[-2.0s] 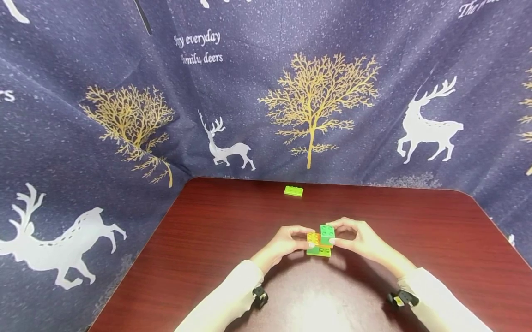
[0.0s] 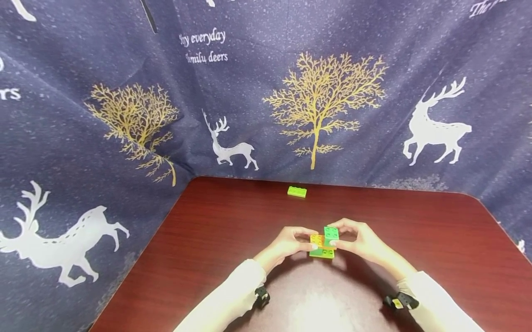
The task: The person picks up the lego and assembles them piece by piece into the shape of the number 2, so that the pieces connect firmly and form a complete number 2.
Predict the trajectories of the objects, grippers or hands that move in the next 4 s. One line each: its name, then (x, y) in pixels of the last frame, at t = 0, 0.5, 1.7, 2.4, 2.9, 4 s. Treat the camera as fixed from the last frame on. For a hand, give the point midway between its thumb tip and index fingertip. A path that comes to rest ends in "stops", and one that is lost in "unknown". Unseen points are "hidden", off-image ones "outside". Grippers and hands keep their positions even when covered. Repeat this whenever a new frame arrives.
right hand: (329, 237) (329, 238) (332, 234) (328, 196) (320, 187) (304, 192)

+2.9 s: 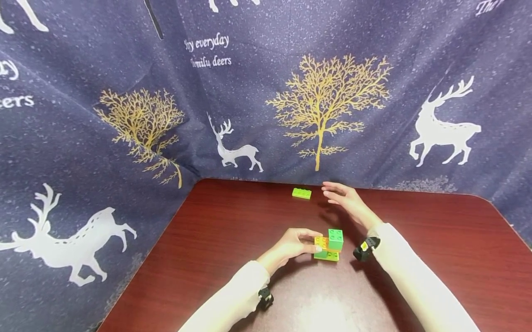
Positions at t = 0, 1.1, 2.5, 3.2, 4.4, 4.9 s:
lime green flat lego brick: (302, 194) (301, 193) (311, 197) (317, 195) (335, 199) (334, 208)
right hand: (324, 189) (309, 193) (315, 203) (320, 197) (341, 203) (340, 213)

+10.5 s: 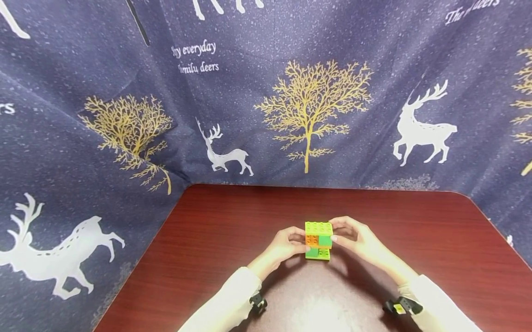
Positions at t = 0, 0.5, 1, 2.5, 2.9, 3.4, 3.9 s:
lime green flat lego brick: (318, 228) (318, 221) (317, 217) (315, 214) (313, 216) stops
green square lego brick: (325, 241) (325, 234) (324, 230) (320, 225) stops
orange, green and lime lego stack: (316, 249) (315, 246) (315, 245) (312, 241) stops
left hand: (308, 244) (308, 240) (307, 237) (305, 233) stops
right hand: (331, 233) (331, 226) (329, 221) (325, 218) (324, 218) (324, 219) (323, 223)

